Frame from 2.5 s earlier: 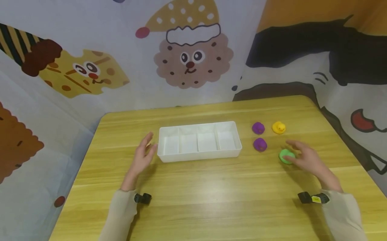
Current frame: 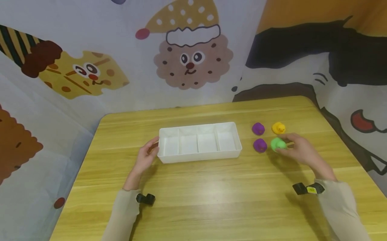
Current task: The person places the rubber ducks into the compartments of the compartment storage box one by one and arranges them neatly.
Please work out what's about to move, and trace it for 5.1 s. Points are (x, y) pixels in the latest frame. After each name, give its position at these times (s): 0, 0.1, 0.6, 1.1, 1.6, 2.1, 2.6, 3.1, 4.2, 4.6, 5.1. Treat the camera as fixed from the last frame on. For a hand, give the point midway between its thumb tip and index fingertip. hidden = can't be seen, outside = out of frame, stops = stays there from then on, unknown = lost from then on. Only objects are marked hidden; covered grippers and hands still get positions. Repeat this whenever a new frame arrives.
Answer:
green rubber duck: (278, 145) (276, 143) (269, 137) (253, 128) (238, 125) (223, 124) (206, 126) (188, 131) (166, 141) (165, 145) (166, 147)
right hand: (280, 144) (278, 142) (269, 136) (254, 128) (238, 125) (224, 125) (206, 127) (187, 133) (165, 144) (165, 148) (168, 150)

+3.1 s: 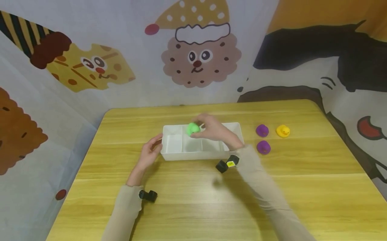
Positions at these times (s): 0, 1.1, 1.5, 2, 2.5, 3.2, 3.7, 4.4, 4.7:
green rubber duck: (193, 129) (170, 138) (168, 142) (169, 144) (170, 145) (173, 145) stops
right hand: (191, 131) (168, 141) (168, 145) (171, 147) (171, 148) (171, 132) (185, 121) (208, 116) (219, 115)

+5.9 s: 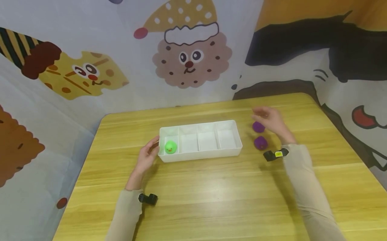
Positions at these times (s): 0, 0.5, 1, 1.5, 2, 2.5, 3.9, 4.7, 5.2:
purple rubber duck: (259, 127) (259, 127) (258, 126) (258, 126) (257, 125) (256, 122) (231, 120) (210, 124) (197, 130)
right hand: (254, 113) (257, 117) (257, 124) (257, 125) (256, 123) (255, 120) (230, 120) (208, 125) (194, 132)

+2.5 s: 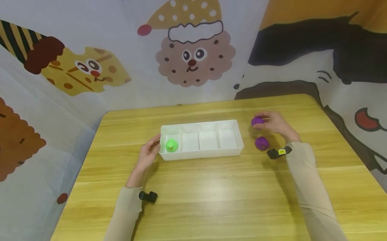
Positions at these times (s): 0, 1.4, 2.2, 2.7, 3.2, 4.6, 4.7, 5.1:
purple rubber duck: (258, 122) (233, 119) (212, 123) (198, 129) (191, 137) (188, 143) stops
right hand: (256, 120) (232, 119) (209, 124) (195, 130) (188, 139) (187, 147) stops

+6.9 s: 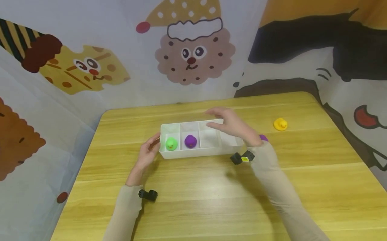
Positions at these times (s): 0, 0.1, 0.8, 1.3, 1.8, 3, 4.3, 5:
purple rubber duck: (264, 138) (264, 138) (264, 138) (264, 138) (264, 138) (260, 140) (251, 133) (236, 131)
right hand: (208, 119) (211, 119) (235, 121) (248, 126) (257, 132) (261, 139) (253, 133) (237, 131)

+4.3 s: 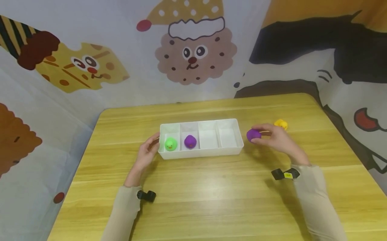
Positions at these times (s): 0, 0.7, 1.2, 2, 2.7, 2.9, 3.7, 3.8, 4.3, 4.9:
purple rubber duck: (253, 135) (238, 133) (222, 131) (207, 135) (206, 137) (206, 139) stops
right hand: (254, 134) (238, 132) (221, 131) (205, 135) (204, 141) (204, 142) (205, 144) (204, 143) (207, 128) (223, 120)

